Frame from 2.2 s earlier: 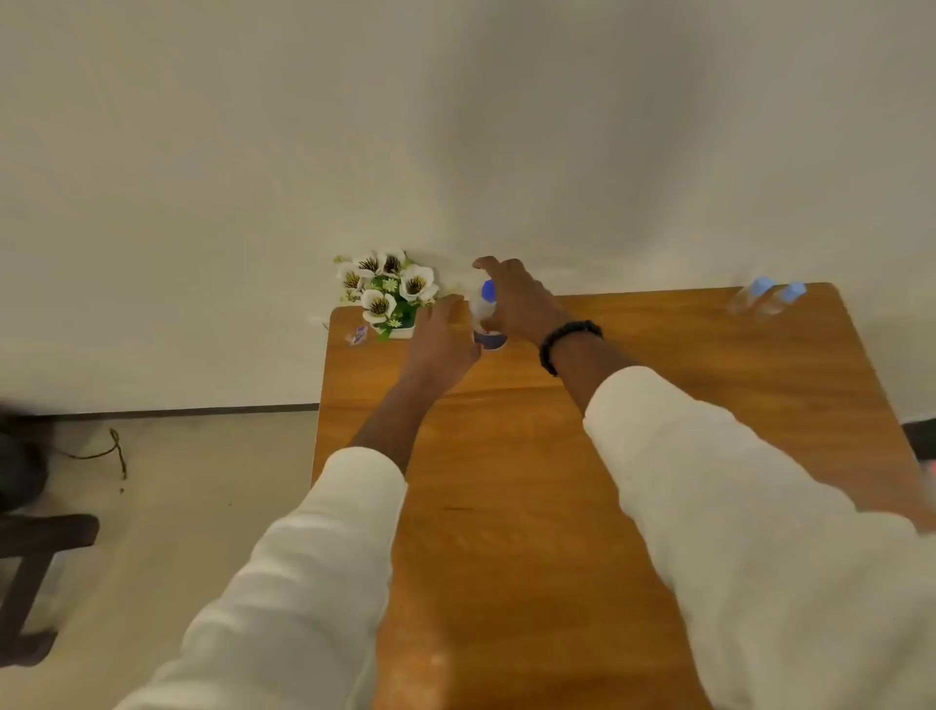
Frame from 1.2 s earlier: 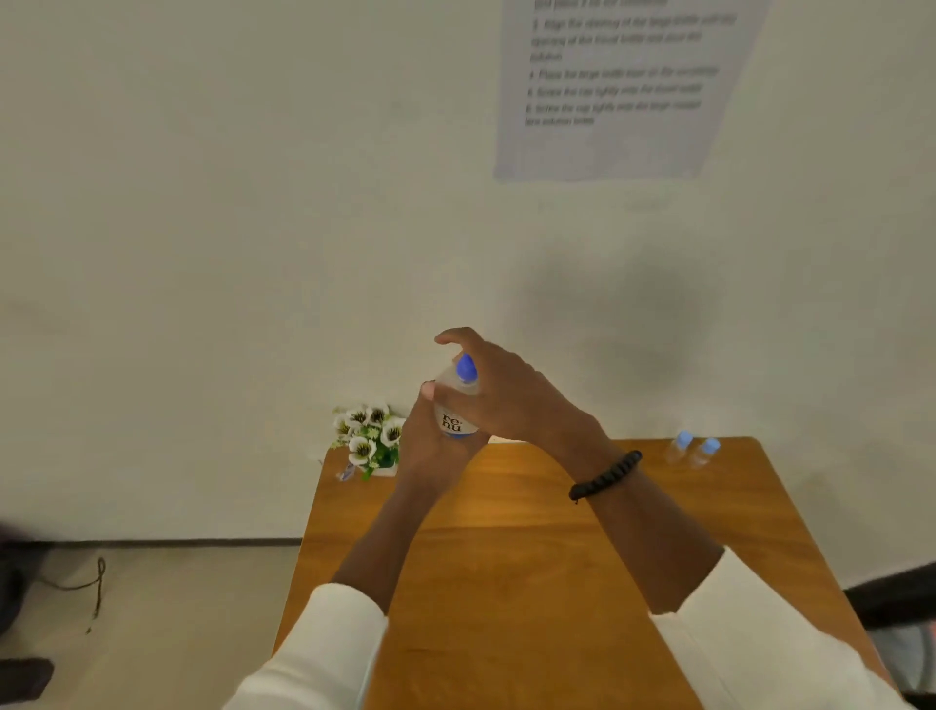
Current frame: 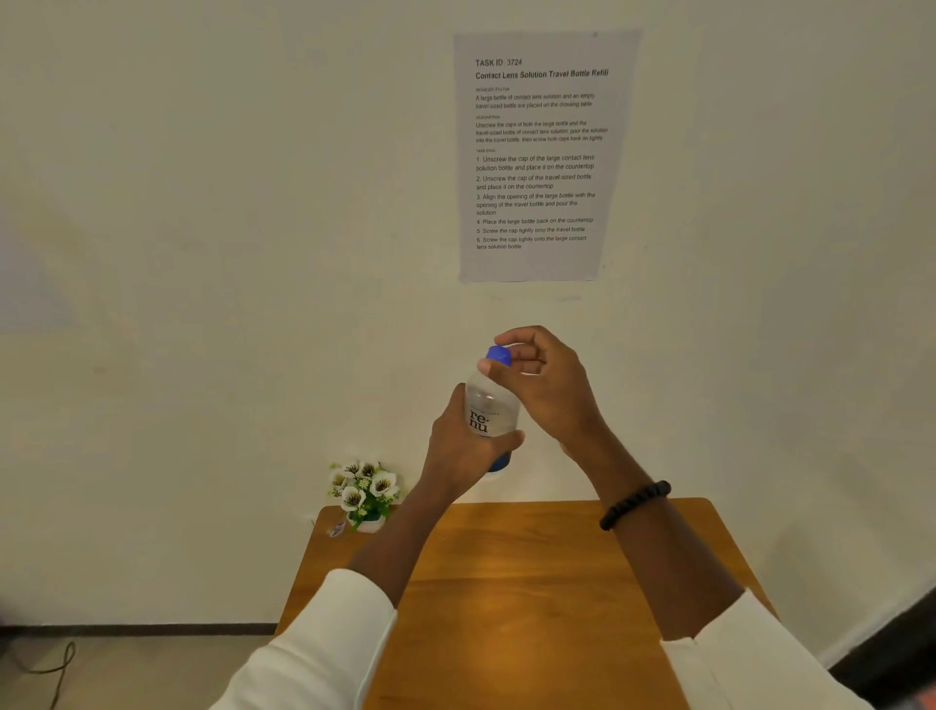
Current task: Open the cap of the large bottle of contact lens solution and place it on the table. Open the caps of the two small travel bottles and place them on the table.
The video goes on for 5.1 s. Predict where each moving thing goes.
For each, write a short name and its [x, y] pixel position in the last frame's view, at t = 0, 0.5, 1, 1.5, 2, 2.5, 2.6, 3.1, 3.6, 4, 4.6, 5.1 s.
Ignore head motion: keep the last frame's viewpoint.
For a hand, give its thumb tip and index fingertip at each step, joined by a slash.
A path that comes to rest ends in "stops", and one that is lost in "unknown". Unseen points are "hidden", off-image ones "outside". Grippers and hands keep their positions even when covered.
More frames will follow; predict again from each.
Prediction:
large clear contact lens solution bottle: [491, 410] [491, 423] [477, 437] [459, 444] [407, 564] [393, 581] [395, 572] stops
dark blue bottle cap: [499, 356] [500, 367] [481, 387] [465, 391] [438, 529] [438, 597] [436, 588] stops
small clear travel bottle: [656, 514] [656, 514] [656, 514] [656, 514] [656, 514] [656, 514] [656, 514] [656, 514] [656, 514] [656, 514] [658, 516] [637, 485]
small light blue cap: [661, 502] [661, 502] [661, 502] [661, 502] [661, 502] [661, 502] [661, 502] [661, 502] [661, 502] [661, 502] [663, 501] [650, 465]
left hand: [523, 427]/[490, 389] [520, 447]/[488, 406] [509, 452]/[472, 411] [494, 458]/[455, 421] [435, 584]/[402, 542] [414, 597]/[390, 562] [415, 586]/[392, 553] [416, 586]/[391, 544] [471, 586]/[466, 571] [631, 521]/[626, 516] [633, 540]/[630, 540] [656, 484]/[649, 477]
right hand: [486, 357]/[498, 336] [491, 374]/[491, 349] [472, 401]/[467, 375] [458, 399]/[456, 375] [424, 537]/[432, 521] [439, 608]/[434, 604] [435, 598]/[430, 589] [433, 596]/[435, 581] [504, 562]/[517, 535] [657, 520]/[663, 506] [667, 508]/[662, 506] [637, 467]/[642, 470]

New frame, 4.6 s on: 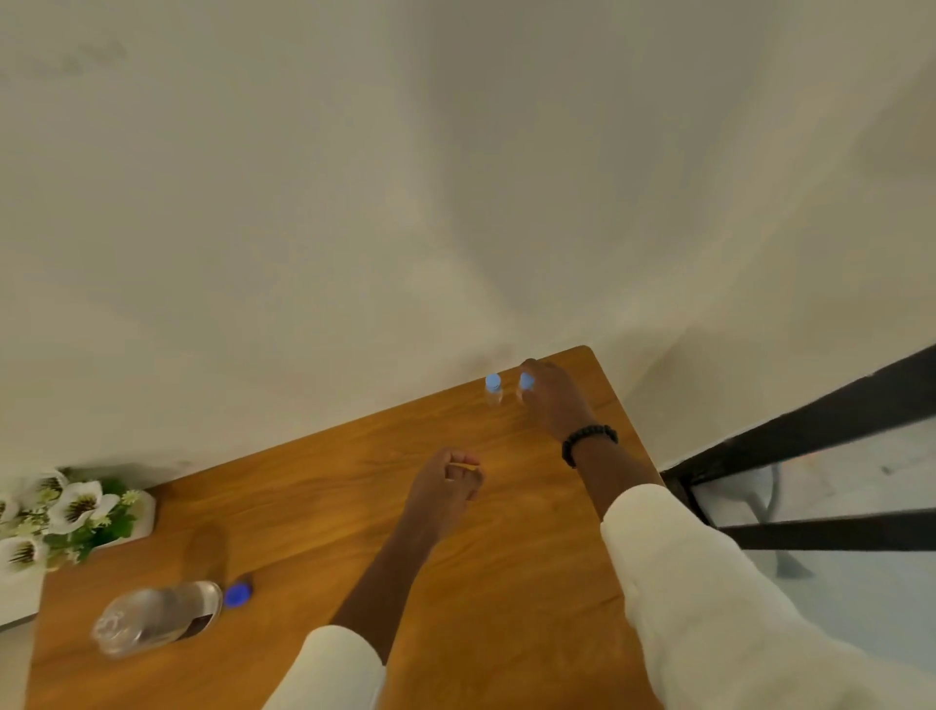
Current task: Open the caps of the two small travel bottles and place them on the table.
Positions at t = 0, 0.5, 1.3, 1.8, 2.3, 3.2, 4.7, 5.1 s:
small clear travel bottle: [524, 395] [472, 405] outside outside outside [263, 587] [403, 540] [403, 540]
small light blue cap: [526, 381] [480, 383] outside outside outside [341, 546] [447, 523] [447, 523]
left hand: [480, 471]/[478, 468] [493, 408]/[485, 395] outside outside outside [292, 606]/[272, 572] [422, 576]/[390, 494] [468, 435]/[453, 403]
right hand: [532, 390]/[525, 387] [456, 396]/[470, 391] outside unknown

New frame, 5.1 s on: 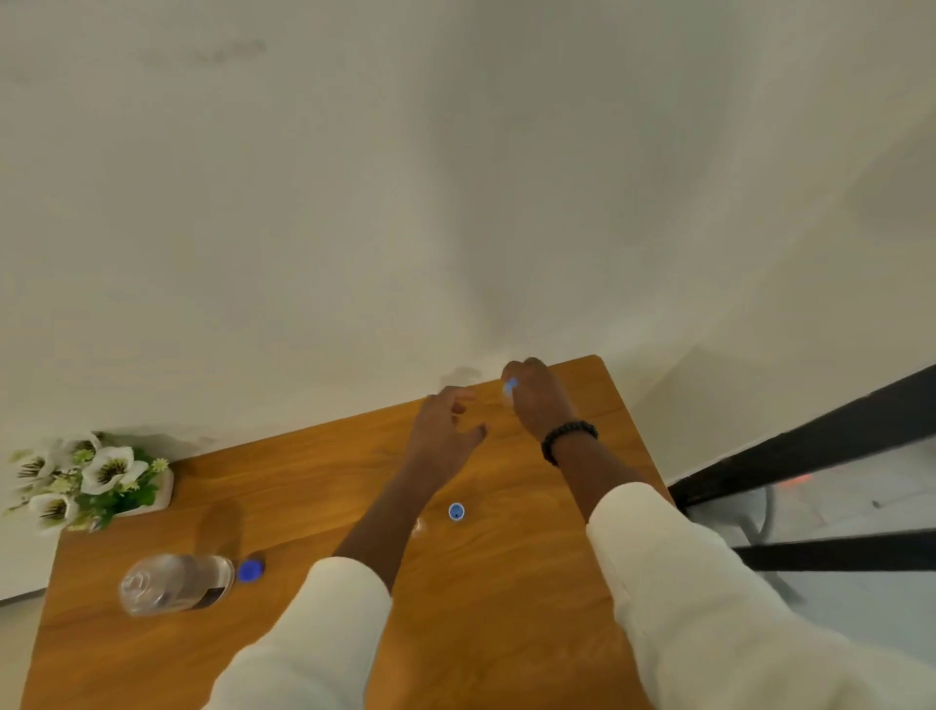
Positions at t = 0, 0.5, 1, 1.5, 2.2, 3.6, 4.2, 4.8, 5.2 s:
small clear travel bottle: [509, 397] [493, 465] [452, 488] [444, 495] [339, 377] [9, 538] [263, 584] [410, 586] [404, 576]
small light blue cap: [510, 385] [479, 492] [467, 503] [472, 504] [362, 348] outside [426, 534] [466, 549] [469, 550]
left hand: [488, 424]/[475, 394] [492, 457]/[486, 431] [441, 470]/[448, 445] [412, 487]/[431, 460] [354, 391]/[346, 362] outside/[12, 491] [279, 613]/[262, 576] [425, 607]/[415, 582] [417, 596]/[406, 570]
right hand: [524, 385]/[509, 384] [512, 454]/[488, 443] [489, 490]/[446, 467] [479, 510]/[451, 481] [328, 355]/[346, 357] outside [404, 548]/[411, 530] [469, 558]/[459, 551] [458, 577]/[466, 539]

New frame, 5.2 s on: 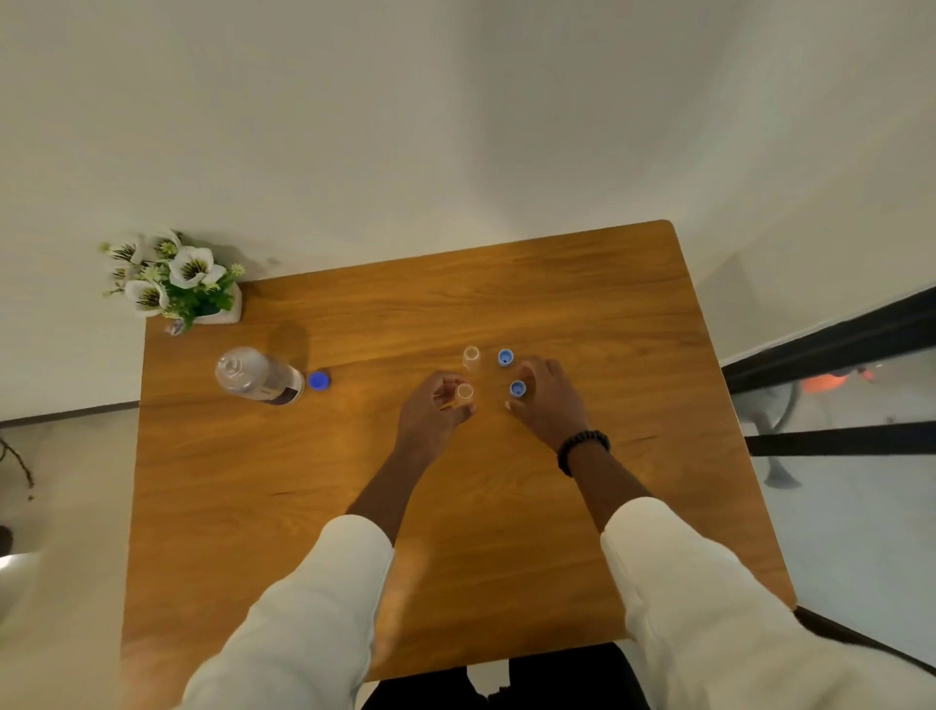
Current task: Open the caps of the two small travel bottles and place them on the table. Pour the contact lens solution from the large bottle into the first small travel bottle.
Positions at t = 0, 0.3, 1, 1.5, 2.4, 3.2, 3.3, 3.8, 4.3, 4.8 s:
large clear contact lens solution bottle: [259, 376] [259, 376] [259, 376] [259, 376] [236, 377] [536, 379] [542, 379] [529, 332] [450, 90] [409, 36]
small clear travel bottle: [464, 394] [459, 396] [461, 403] [461, 403] [461, 403] [461, 403] [460, 401] [462, 324] [315, 129] [199, 100]
left hand: [476, 409]/[468, 388] [471, 409]/[464, 387] [464, 426]/[447, 384] [238, 448]/[216, 430] [209, 456]/[193, 435] [478, 421]/[461, 378] [473, 420]/[456, 384] [490, 333]/[478, 319] [357, 141]/[332, 70] [250, 108]/[236, 29]
right hand: [510, 404]/[519, 375] [514, 398]/[526, 371] [505, 391]/[511, 364] [215, 415]/[218, 331] [203, 408]/[233, 347] [507, 398]/[546, 347] [513, 401]/[553, 347] [500, 366]/[531, 299] [417, 185]/outside [392, 158]/outside

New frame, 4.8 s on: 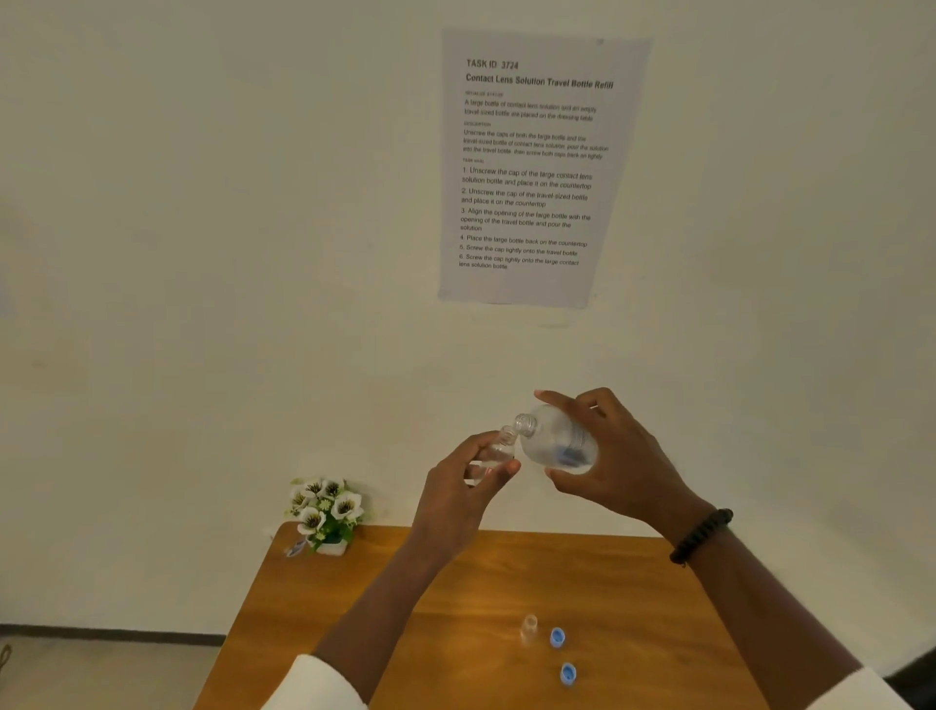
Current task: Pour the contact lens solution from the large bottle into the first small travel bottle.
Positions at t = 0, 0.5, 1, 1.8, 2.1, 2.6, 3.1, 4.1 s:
large clear contact lens solution bottle: [557, 439] [563, 429] [565, 430] [566, 421] [565, 417] [569, 414] stops
right hand: [544, 476]/[549, 394] [552, 463]/[547, 379] [557, 464]/[548, 381] [560, 454]/[546, 373] [563, 451]/[544, 369] [566, 446]/[546, 365] stops

